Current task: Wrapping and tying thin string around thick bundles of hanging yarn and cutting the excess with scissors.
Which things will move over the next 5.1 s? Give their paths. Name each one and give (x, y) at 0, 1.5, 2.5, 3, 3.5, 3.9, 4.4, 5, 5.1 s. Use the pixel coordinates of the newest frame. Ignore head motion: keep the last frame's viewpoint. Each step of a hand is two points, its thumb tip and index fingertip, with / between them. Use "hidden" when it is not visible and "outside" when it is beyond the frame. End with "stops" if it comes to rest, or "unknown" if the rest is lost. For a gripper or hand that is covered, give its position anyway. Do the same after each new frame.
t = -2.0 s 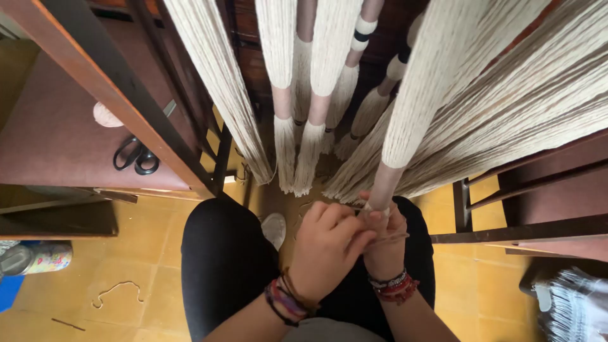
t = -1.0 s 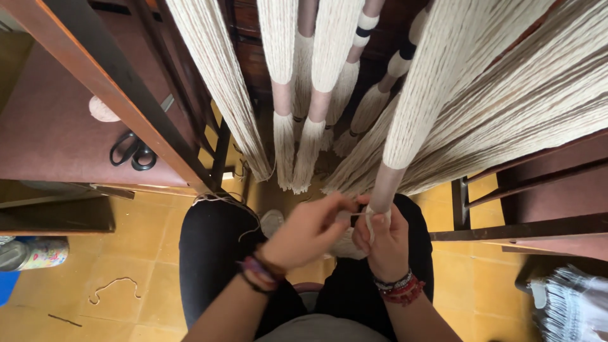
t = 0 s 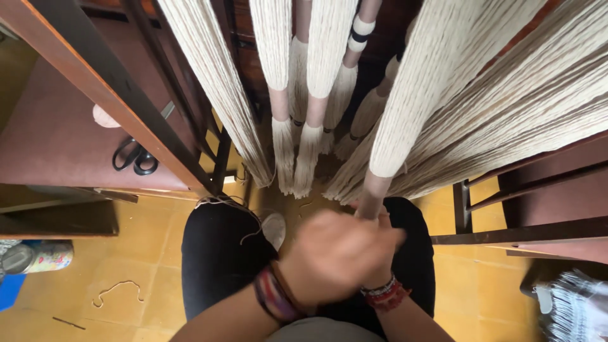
cream yarn bundle with pink wrap: (383, 167) (395, 156) (373, 148) (378, 151) (376, 152) (378, 157) (383, 158) stops
thin pink string: (245, 211) (281, 207) (305, 189) (338, 209) (352, 208) (302, 216) (317, 204) (339, 216) (338, 212)
left hand: (373, 217)/(366, 235) (221, 189)/(213, 194) (275, 191)/(277, 189) (331, 210)/(329, 206) (337, 223)/(345, 191) (261, 212)/(263, 196) (287, 208)/(288, 208) (340, 237)/(335, 217) (340, 218)/(336, 215)
right hand: (353, 227)/(358, 207) (377, 210)/(358, 205) (356, 211)/(337, 211) (360, 207)/(343, 209) (357, 211)/(345, 214) (360, 215)/(347, 217) (367, 216)/(352, 218) (370, 214)/(351, 219) (374, 215)/(348, 226)

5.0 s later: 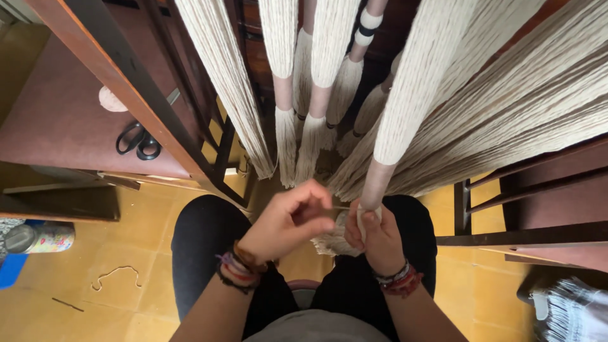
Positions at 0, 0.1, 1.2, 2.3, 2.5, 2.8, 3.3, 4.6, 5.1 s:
cream yarn bundle with pink wrap: (387, 155) (386, 157) (376, 148) (370, 100) (370, 102) (371, 109) stops
cream yarn bundle with pink wrap: (323, 80) (323, 80) (323, 80) (338, 98) (341, 101) (341, 107) (341, 112) (340, 120) (338, 118)
thin pink string: (337, 208) (338, 205) hidden (294, 231) stops
left hand: (337, 229)/(334, 209) (339, 210)/(335, 207) (358, 219)/(374, 194) (325, 125)/(328, 102) (326, 128)/(330, 105) (328, 133)/(331, 110) (328, 136)/(333, 114) (330, 145)/(336, 124) (328, 140)/(336, 119)
right hand: (369, 209)/(349, 213) (373, 210)/(346, 220) (359, 193)/(351, 174) (351, 138)/(366, 105) (353, 139)/(365, 104) (352, 148)/(364, 112) (352, 155)/(362, 116) (358, 159)/(357, 127) (354, 156)/(355, 126)

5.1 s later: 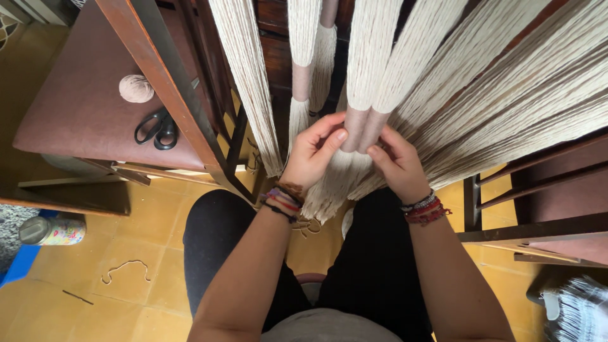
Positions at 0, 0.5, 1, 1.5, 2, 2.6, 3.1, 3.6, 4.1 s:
cream yarn bundle with pink wrap: (386, 104) (382, 87) (382, 110) (385, 125) (398, 137) (400, 140) (400, 148) (395, 150) (395, 150)
cream yarn bundle with pink wrap: (360, 101) (359, 80) (349, 67) stops
thin pink string: (308, 226) (308, 226) (340, 222) (372, 218) (372, 223) (357, 204) (345, 194) (379, 174) (377, 185)
left hand: (344, 129)/(352, 108) (339, 115)/(349, 96) (365, 158)/(355, 133) (364, 183)/(349, 176) (373, 208)/(378, 208) (347, 205)/(348, 212) (350, 195)/(341, 200) (376, 209)/(377, 200) (378, 213)/(379, 205)
right hand: (368, 146)/(369, 116) (363, 124)/(372, 98) (355, 154)/(366, 132) (397, 212)/(384, 208) (351, 259)/(347, 253) (364, 199)/(360, 182) (368, 213)/(359, 202) (372, 236)/(379, 207) (377, 214)/(378, 211)

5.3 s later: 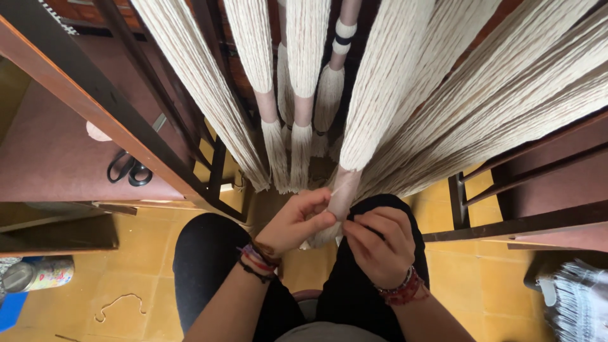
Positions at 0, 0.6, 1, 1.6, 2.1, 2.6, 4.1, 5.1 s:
cream yarn bundle with pink wrap: (352, 161) (354, 165) (357, 165) (350, 162) (351, 166) (353, 166) (354, 174) (325, 140)
thin pink string: (342, 204) (345, 219) (347, 222) (344, 221) (349, 221) (370, 180) (354, 231) (372, 231)
left hand: (335, 215)/(340, 218) (338, 219)/(341, 222) (339, 219)/(335, 221) (340, 224)/(338, 212) (343, 232)/(340, 215) (331, 219)/(335, 207) (352, 233)/(345, 229) (315, 192)/(332, 184)
right hand: (345, 223)/(348, 221) (352, 223)/(355, 223) (357, 223)/(356, 230) (344, 225)/(358, 220) (357, 221)/(358, 232) (343, 230)/(354, 202) (365, 215)/(364, 203) (409, 236)/(401, 239)

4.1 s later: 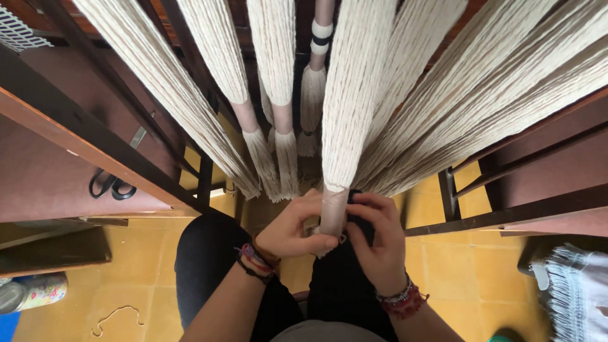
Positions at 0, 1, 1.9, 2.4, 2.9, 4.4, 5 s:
cream yarn bundle with pink wrap: (337, 181) (308, 146) (307, 147) (305, 144) (314, 158) (331, 164) (332, 165)
thin pink string: (342, 237) (362, 234) (387, 259) (380, 212) (375, 258) (353, 223) (345, 225)
left hand: (337, 241)/(331, 236) (300, 200)/(317, 190) (300, 202)/(303, 209) (299, 199)/(306, 191) (310, 213)/(318, 209) (324, 219)/(334, 223) (325, 220)/(332, 222)
right hand: (352, 220)/(350, 209) (399, 238)/(391, 240) (448, 248)/(452, 240) (344, 243)/(339, 240) (406, 260)/(420, 254) (364, 227)/(359, 224) (352, 227)/(353, 229)

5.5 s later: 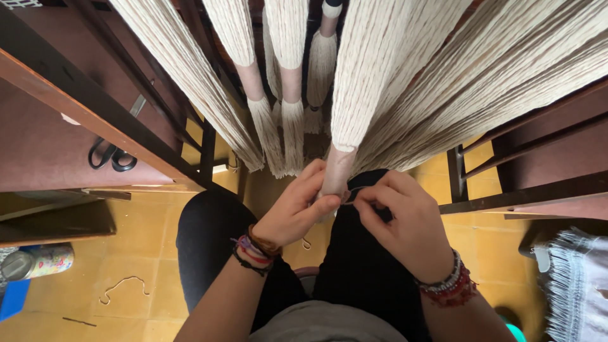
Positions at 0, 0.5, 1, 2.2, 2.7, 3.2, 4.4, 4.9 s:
cream yarn bundle with pink wrap: (345, 142) (344, 140) (342, 139) (341, 144) (338, 144) (338, 138) (333, 129) (331, 126)
thin pink string: (351, 200) (357, 195) (359, 204) (351, 195) (386, 202) (345, 187) (364, 197) (366, 213)
left hand: (337, 200)/(346, 193) (341, 198)/(346, 197) (340, 200)/(355, 186) (346, 200)/(350, 185) (343, 200)/(351, 189) (340, 200)/(348, 177) (332, 191)/(345, 170) (328, 186)/(341, 172)
right hand: (356, 201)/(359, 202) (359, 198)/(362, 197) (368, 206)/(366, 203) (349, 205)/(360, 191) (343, 227)/(337, 217) (350, 195)/(348, 185) (422, 224)/(418, 222) (380, 258)/(381, 254)

